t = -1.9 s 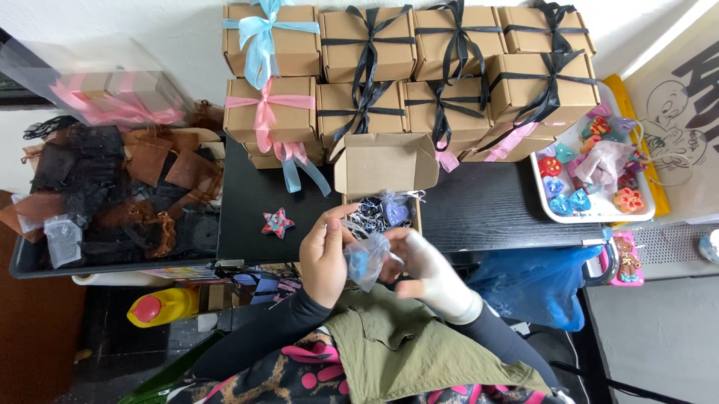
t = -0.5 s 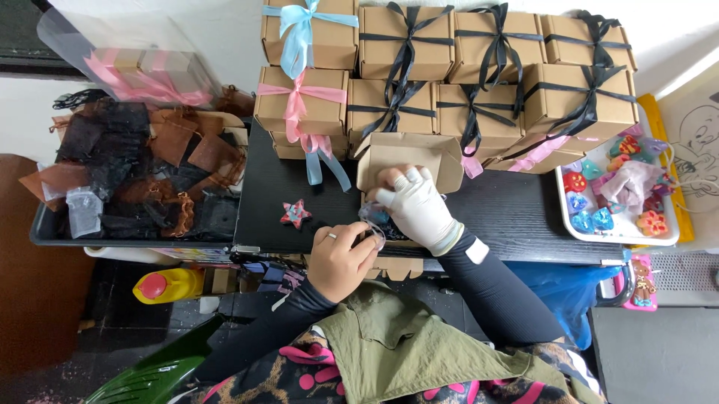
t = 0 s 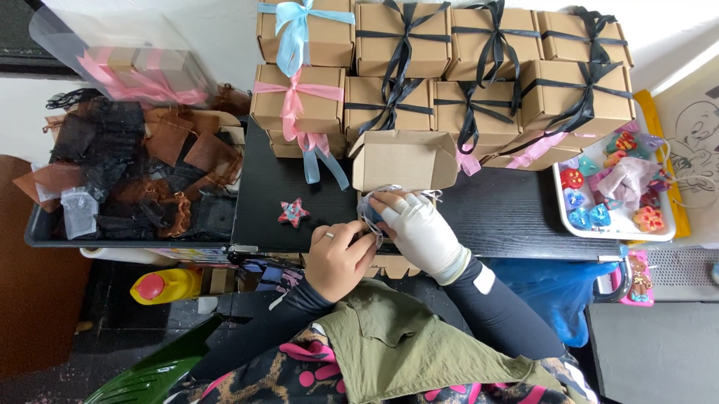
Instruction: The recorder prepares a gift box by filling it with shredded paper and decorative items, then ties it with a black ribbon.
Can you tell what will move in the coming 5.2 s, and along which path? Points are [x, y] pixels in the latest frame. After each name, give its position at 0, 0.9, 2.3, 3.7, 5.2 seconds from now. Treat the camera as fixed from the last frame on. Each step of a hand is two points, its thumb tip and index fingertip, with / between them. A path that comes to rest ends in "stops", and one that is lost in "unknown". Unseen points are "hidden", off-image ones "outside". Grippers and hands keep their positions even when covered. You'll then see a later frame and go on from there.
pink and blue star ornament: [293, 212] [300, 213] [423, 303] [444, 299] [428, 270]
sheer black drawstring pouch: hidden hidden [363, 253] [384, 299] [398, 269]
left hand: [373, 245]/[374, 235] [315, 223]/[296, 199] [351, 215]/[367, 198] [380, 247]/[380, 278] [389, 292]/[393, 259]
right hand: [383, 224]/[370, 199] [426, 230]/[424, 221] [446, 319]/[419, 282] [462, 308]/[424, 292] [430, 297]/[430, 252]

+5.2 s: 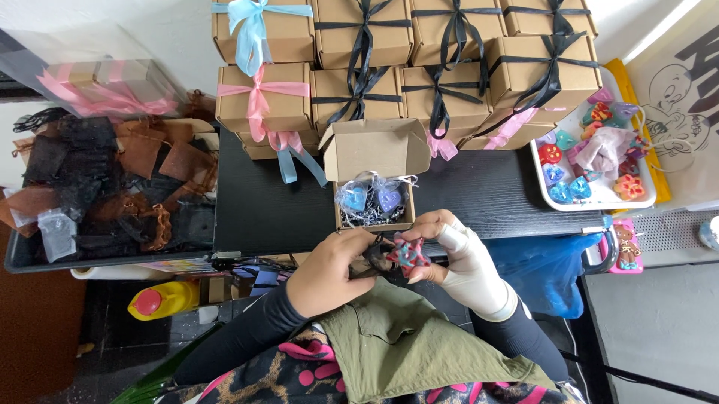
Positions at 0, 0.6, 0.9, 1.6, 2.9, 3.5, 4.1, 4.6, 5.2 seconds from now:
pink and blue star ornament: [407, 255] [412, 252] [412, 254] [400, 262] [393, 249] [385, 302] [387, 283] [373, 267] [370, 281]
sheer black drawstring pouch: [377, 257] [379, 257] [384, 260] [384, 264] [388, 264] [383, 302] [387, 276] [377, 260] [371, 278]
left hand: [372, 281]/[373, 248] [376, 281]/[374, 256] [377, 282]/[382, 255] [387, 288]/[386, 260] [366, 242]/[393, 234] [366, 246]/[393, 266] [380, 253]/[402, 245] [370, 234]/[385, 230] [382, 251]/[395, 249]
right hand: [409, 282]/[406, 237] [406, 292]/[424, 241] [420, 293]/[428, 241] [398, 295]/[394, 245] [405, 274]/[418, 250] [391, 279]/[407, 260] [407, 266]/[421, 255] [391, 291]/[398, 249] [400, 296]/[401, 290]

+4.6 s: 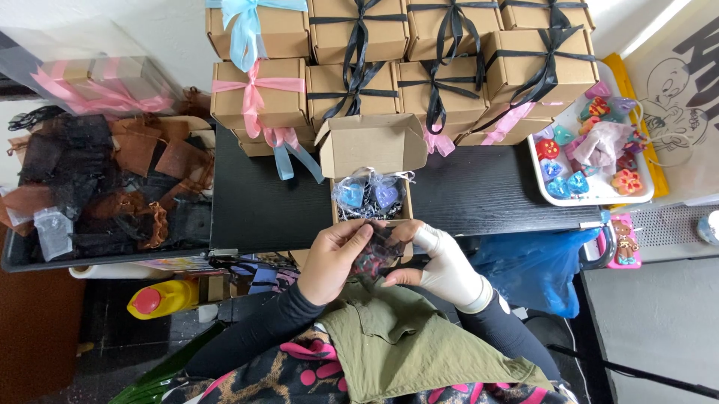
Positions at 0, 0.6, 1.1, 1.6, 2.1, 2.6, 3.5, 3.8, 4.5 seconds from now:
pink and blue star ornament: [370, 261] [367, 276] [374, 272] [352, 266] [367, 260] [382, 208] [374, 212] stops
sheer black drawstring pouch: [373, 255] [368, 273] [375, 269] [354, 263] [368, 256] [386, 202] [375, 204] stops
left hand: [367, 229]/[382, 225] [380, 246]/[392, 244] [374, 241]/[382, 251] [348, 219]/[353, 223] [339, 209]/[344, 214] [337, 207]/[335, 205] [358, 235]/[348, 224] [362, 233]/[347, 227] [369, 245]/[338, 198]
right hand: [388, 285]/[395, 244] [397, 291]/[398, 285] [403, 275]/[400, 268] [396, 299]/[418, 293] [384, 267]/[389, 234] [390, 199]/[394, 187] [368, 204]/[377, 186] [397, 193]/[404, 188] [407, 215]/[409, 206]

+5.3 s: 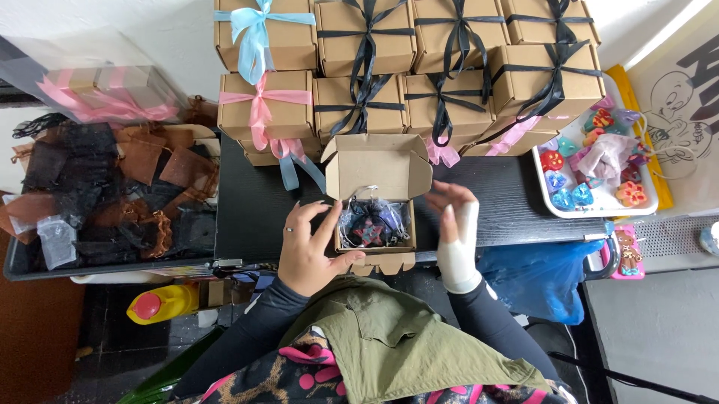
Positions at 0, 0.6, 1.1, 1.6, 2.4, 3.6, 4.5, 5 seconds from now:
small brown cardboard gift box: [376, 206] [372, 220] [372, 231] [376, 249] [377, 249] [367, 229] [388, 201] [385, 201]
left hand: [364, 255]/[338, 205] [365, 254]/[324, 187] [358, 245]/[341, 200] [359, 274]/[347, 226] [357, 270]/[332, 205] [353, 263]/[361, 250] [229, 271]/[219, 278] [206, 276]/[196, 279]
right hand: [443, 213]/[447, 193] [423, 228]/[413, 185] [402, 271]/[415, 205] [418, 280]/[414, 230] [412, 269]/[434, 204] [389, 264]/[380, 245] [393, 231]/[397, 215] [390, 232]/[394, 215]

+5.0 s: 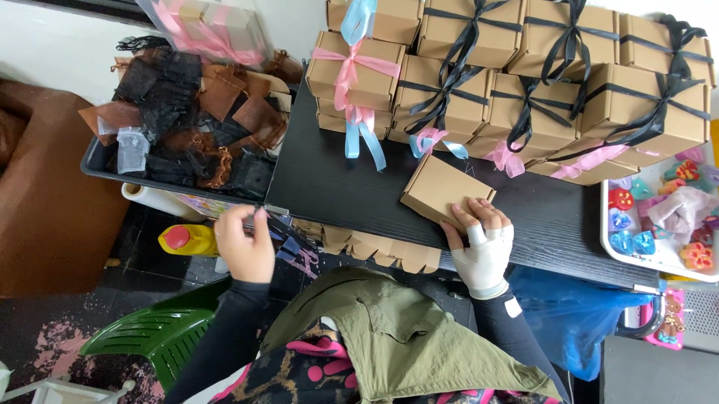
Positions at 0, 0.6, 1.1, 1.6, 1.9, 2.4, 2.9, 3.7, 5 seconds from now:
small brown cardboard gift box: [447, 193] [455, 198] [455, 198] [455, 198] [455, 198] [455, 198] [453, 201] [423, 225] [437, 210]
black ribbon: [279, 228] [347, 290] [423, 250] [451, 251] [458, 243] [438, 232] [411, 249] hidden [456, 247]
left hand: [261, 211]/[251, 211] [337, 292]/[336, 289] [392, 239]/[390, 240] [391, 228]/[393, 231] [386, 230]/[397, 224] [358, 222]/[368, 229] [400, 225]/[406, 222] [411, 213]/[413, 182] [464, 256]/[463, 175]
right hand: [444, 224]/[454, 208] [412, 263]/[410, 235] [458, 267]/[456, 266] [512, 266]/[528, 272] [530, 255]/[542, 268] [532, 241]/[541, 234] [455, 237]/[496, 185] [446, 235]/[423, 226] [441, 248]/[455, 211]

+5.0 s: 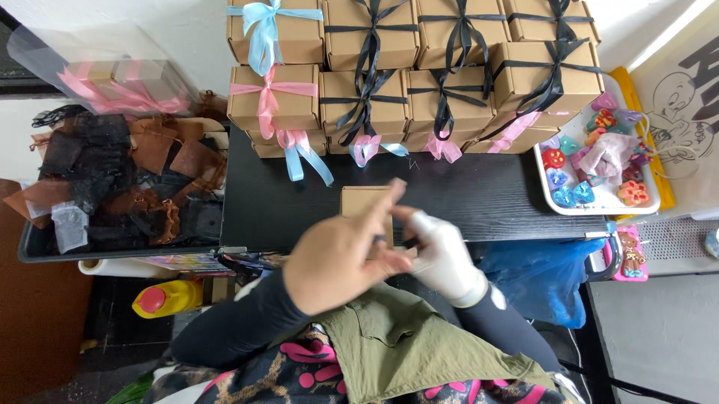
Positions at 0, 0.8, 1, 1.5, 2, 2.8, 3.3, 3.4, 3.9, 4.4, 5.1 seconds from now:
small brown cardboard gift box: [366, 219] [366, 225] [365, 224] [365, 223] [366, 225] [373, 226] [374, 232] [374, 233] [393, 231] [398, 233] [399, 233]
black ribbon: [402, 245] [449, 231] [463, 229] [474, 220] [467, 231] [368, 236] [364, 233] [364, 233] [392, 223] stops
left hand: [402, 256]/[382, 178] [393, 272]/[410, 195] [391, 270]/[417, 210] [390, 268]/[403, 216] [395, 268]/[402, 213] [402, 231]/[406, 188] [390, 217]/[396, 182] [389, 216]/[395, 182] [384, 215]/[392, 191] stops
right hand: [389, 250]/[392, 210] [456, 187]/[446, 189] [479, 185]/[470, 187] [523, 190]/[516, 188] [554, 221]/[563, 182] [391, 223]/[390, 227] [397, 211]/[406, 211] [398, 213]/[410, 216] [417, 215]/[430, 217] [417, 251]/[421, 248] [436, 248]/[445, 254]

